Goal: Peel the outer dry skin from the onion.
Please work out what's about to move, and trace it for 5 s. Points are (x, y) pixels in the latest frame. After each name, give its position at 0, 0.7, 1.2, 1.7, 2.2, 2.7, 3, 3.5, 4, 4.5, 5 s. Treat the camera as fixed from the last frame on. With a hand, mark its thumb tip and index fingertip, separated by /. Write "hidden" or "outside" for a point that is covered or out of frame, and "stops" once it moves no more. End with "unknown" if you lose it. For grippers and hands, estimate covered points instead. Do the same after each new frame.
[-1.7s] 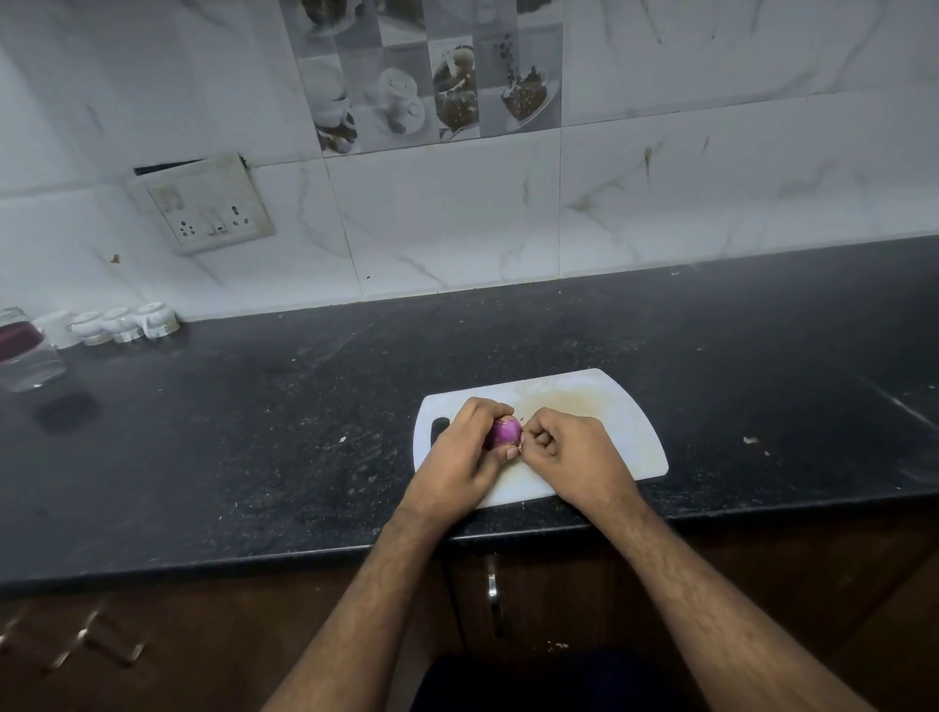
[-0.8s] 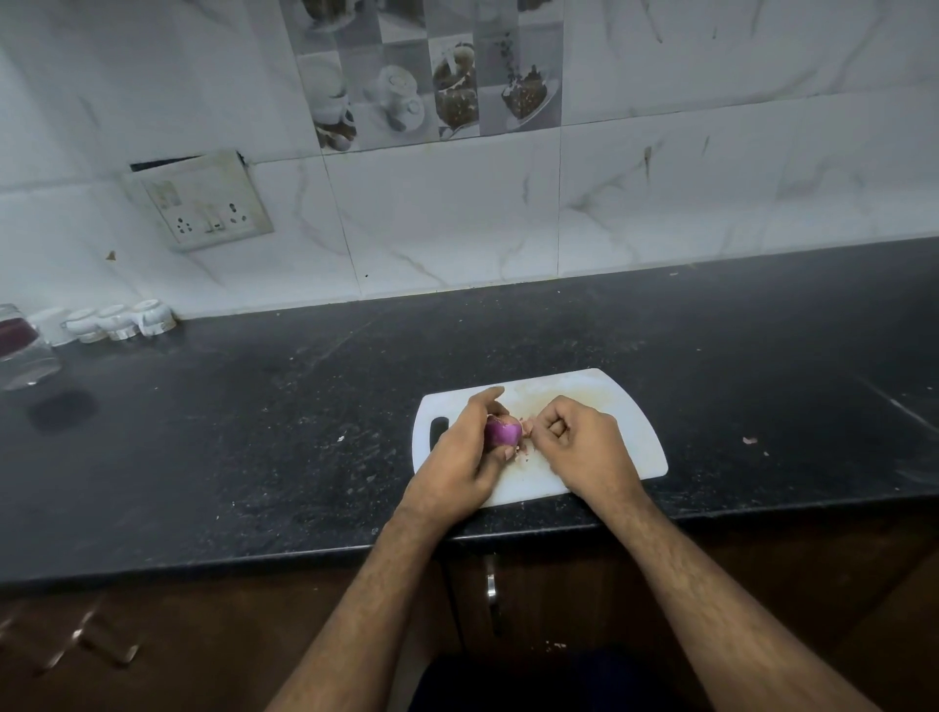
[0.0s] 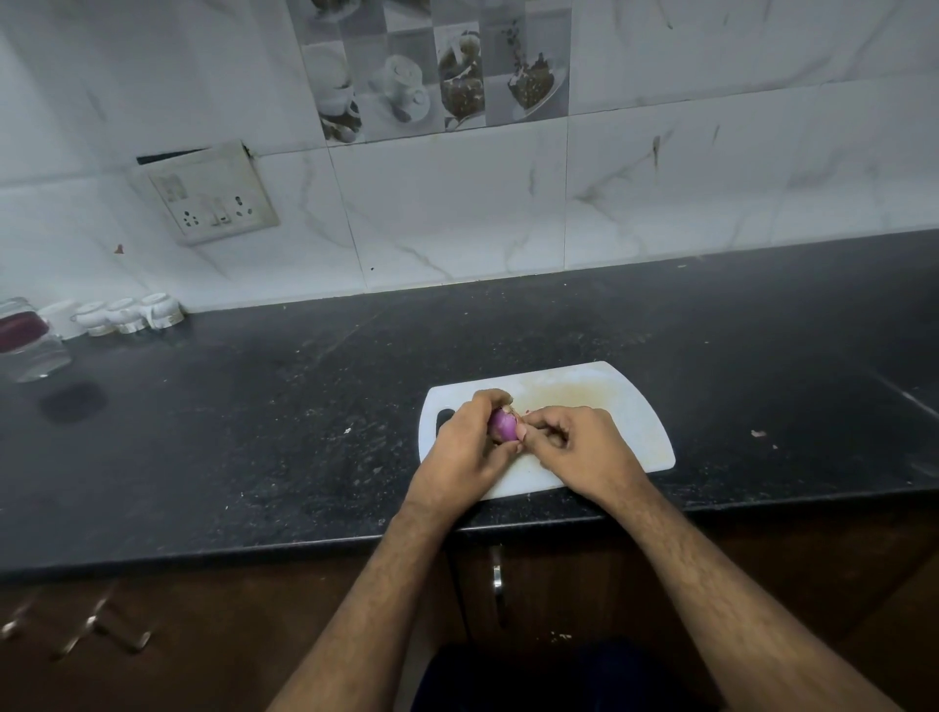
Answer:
left hand: (521, 441)/(506, 396) (518, 443)/(518, 408) (518, 443)/(519, 405) (520, 440)/(513, 402) (518, 442)/(513, 403) (515, 446)/(518, 410) (515, 451)/(518, 412) (518, 444)/(514, 403) (512, 450)/(515, 409) stops
right hand: (517, 428)/(512, 425) (529, 438)/(527, 442) (533, 431)/(543, 438) (550, 419)/(543, 408) (522, 428)/(523, 425) (522, 434)/(526, 435) (532, 425)/(532, 428) (529, 428)/(519, 425) stops

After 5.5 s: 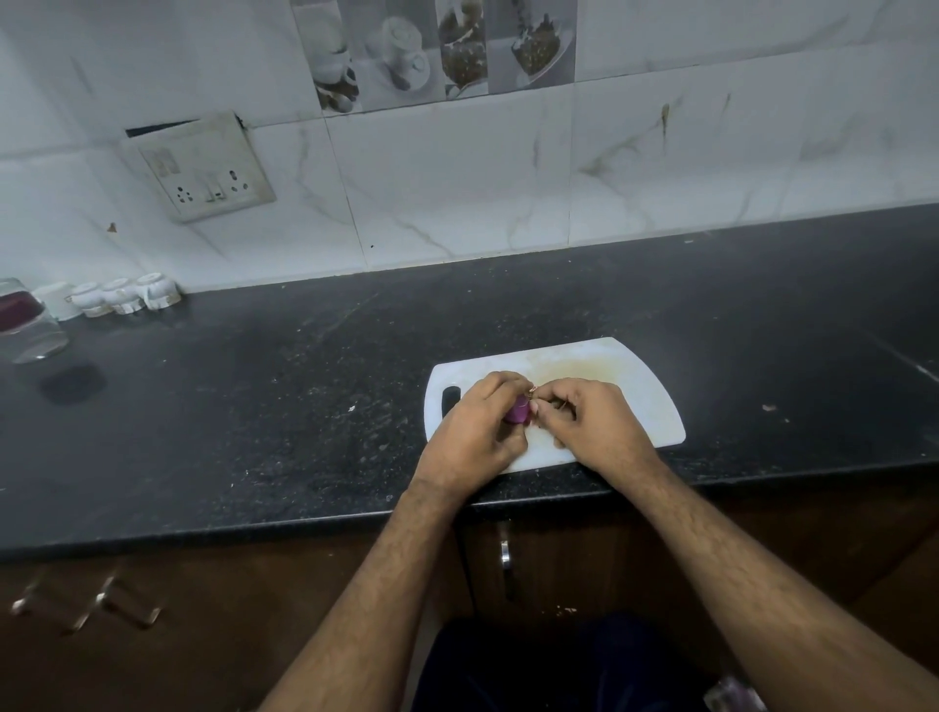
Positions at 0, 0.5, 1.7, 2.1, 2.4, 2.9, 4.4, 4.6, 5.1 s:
small red onion: (516, 411) (515, 410) (516, 407) (515, 401) (516, 402) (513, 395) (508, 396) stops
left hand: (520, 425)/(528, 383) (521, 426)/(523, 392) (536, 417)/(521, 390) (537, 408)/(512, 376) (535, 415)/(513, 378) (532, 405)/(504, 363) (505, 379)/(502, 391) (501, 378)/(501, 393) (517, 386)/(515, 396)
right hand: (536, 402)/(529, 405) (542, 396)/(536, 402) (535, 397)/(526, 391) (534, 397)/(526, 382) (540, 397)/(532, 392) (545, 389)/(542, 372) (526, 403)/(519, 394) stops

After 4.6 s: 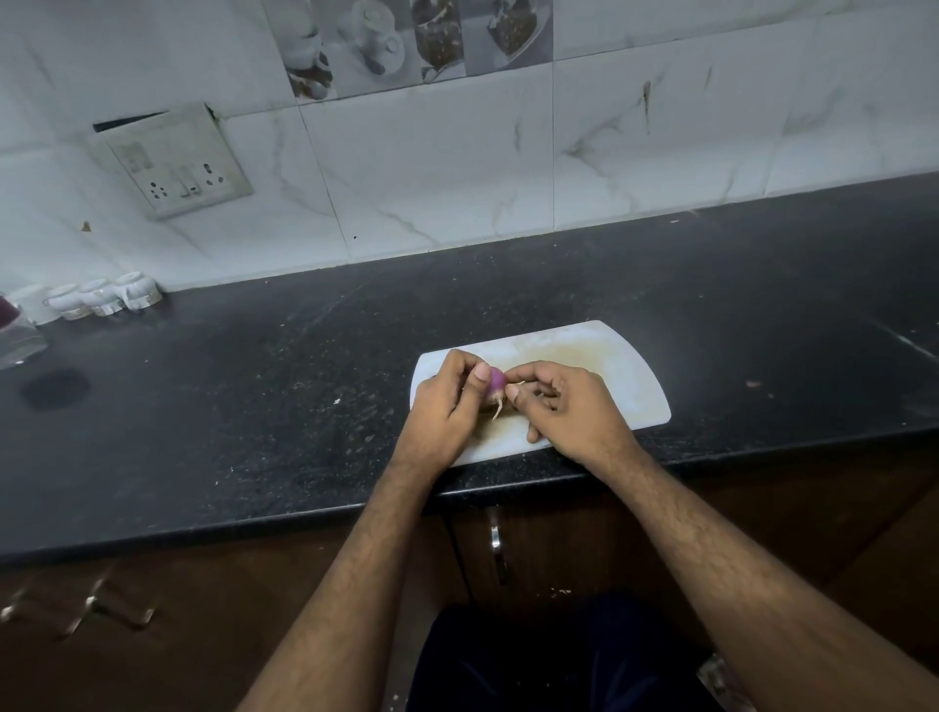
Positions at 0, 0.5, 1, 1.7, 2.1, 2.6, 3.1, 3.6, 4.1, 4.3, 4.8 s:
small red onion: (491, 382) (486, 384) (491, 386) (497, 395) (496, 397) (494, 393) (498, 397) (494, 391) (498, 397) stops
left hand: (484, 364)/(485, 379) (500, 372)/(500, 382) (508, 384)/(502, 378) (509, 402)/(501, 352) (508, 411)/(500, 365) (505, 409)/(500, 376) (510, 406)/(511, 368) (507, 398)/(499, 367) (509, 402)/(503, 375) stops
right hand: (509, 390)/(504, 378) (508, 395)/(502, 378) (514, 399)/(507, 378) (528, 392)/(521, 372) (533, 385)/(524, 370) (538, 383)/(532, 382) (524, 393)/(525, 396) (541, 379)/(528, 374) (507, 392)/(504, 374) (509, 392)/(504, 374) (513, 397)/(507, 381)

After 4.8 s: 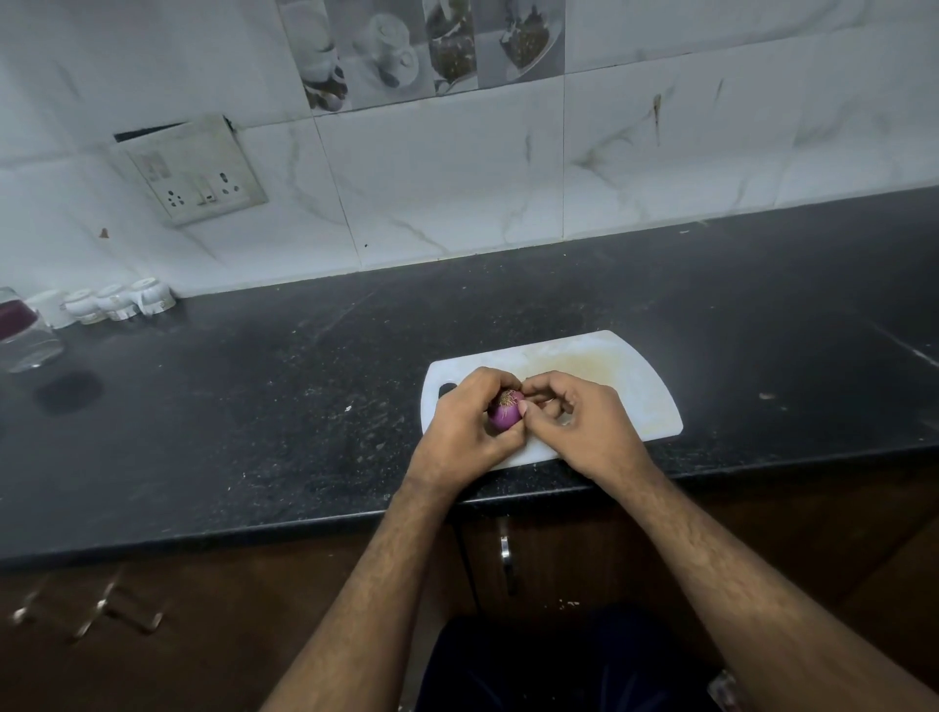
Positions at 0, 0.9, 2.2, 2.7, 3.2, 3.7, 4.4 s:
left hand: (519, 418)/(516, 389) (525, 427)/(509, 413) (533, 429)/(513, 398) (520, 413)/(510, 372) (517, 411)/(520, 373) stops
right hand: (525, 407)/(519, 391) (529, 407)/(523, 405) (551, 389)/(540, 381) (518, 398)/(519, 387) (533, 388)/(533, 384) (540, 401)/(528, 386) (540, 388)/(534, 391)

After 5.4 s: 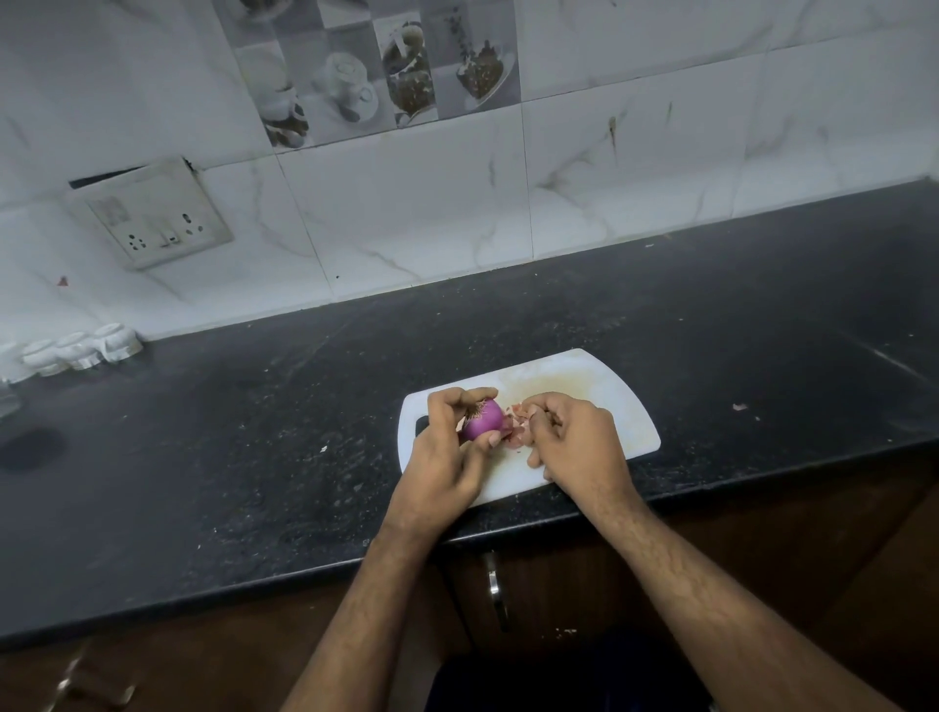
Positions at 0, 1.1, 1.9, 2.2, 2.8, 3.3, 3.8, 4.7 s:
small red onion: (484, 421) (492, 428) (493, 430) (498, 427) (497, 432) (493, 437) (498, 441) (489, 439)
left hand: (485, 427)/(478, 395) (500, 432)/(500, 409) (501, 440)/(503, 405) (501, 432)/(503, 403) (509, 447)/(498, 414) (502, 447)/(503, 416) (510, 449)/(510, 419) (509, 449)/(502, 422)
right hand: (538, 409)/(522, 412) (512, 413)/(505, 413) (514, 417)/(513, 432) (523, 409)/(523, 422) (511, 415)/(508, 414) (507, 425)/(500, 417) (527, 433)/(527, 453) (506, 426)/(504, 421)

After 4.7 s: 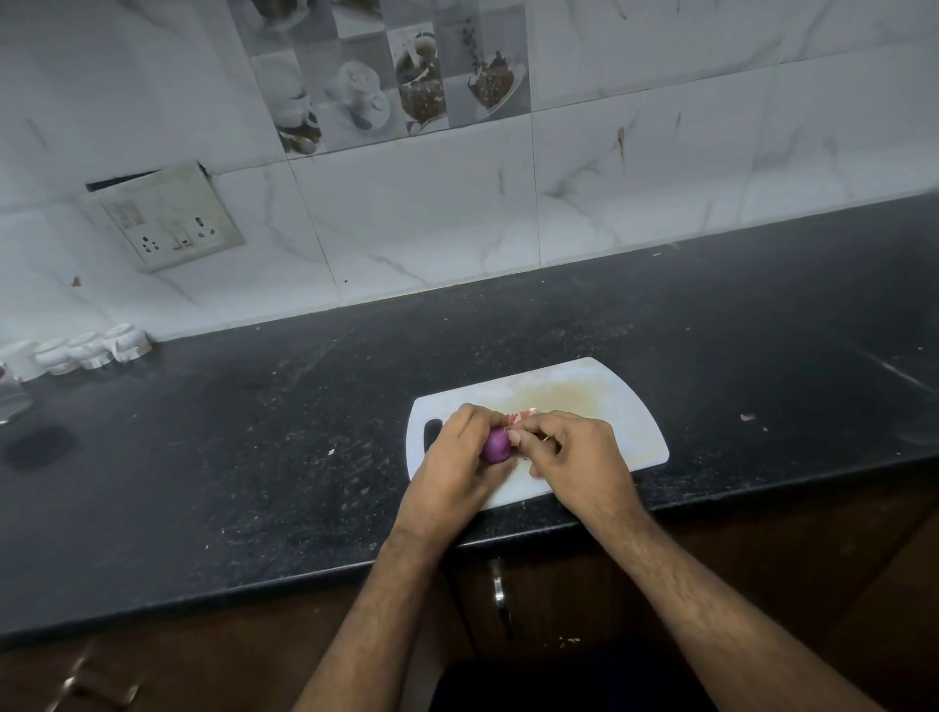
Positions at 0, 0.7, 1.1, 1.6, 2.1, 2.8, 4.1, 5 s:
small red onion: (496, 445) (499, 443) (502, 439) (508, 441) (502, 435) (502, 433) (507, 436) (504, 426)
left hand: (517, 455)/(510, 429) (517, 452)/(506, 423) (519, 454)/(506, 422) (521, 461)/(513, 423) (514, 451)/(510, 414) (505, 445)/(513, 408) (515, 449)/(504, 404) (515, 447)/(504, 404)
right hand: (514, 433)/(511, 428) (528, 433)/(531, 441) (521, 426)/(511, 417) (530, 434)/(525, 438) (529, 421)/(527, 435) (521, 426)/(511, 424) (523, 414)/(511, 400) (509, 452)/(509, 413)

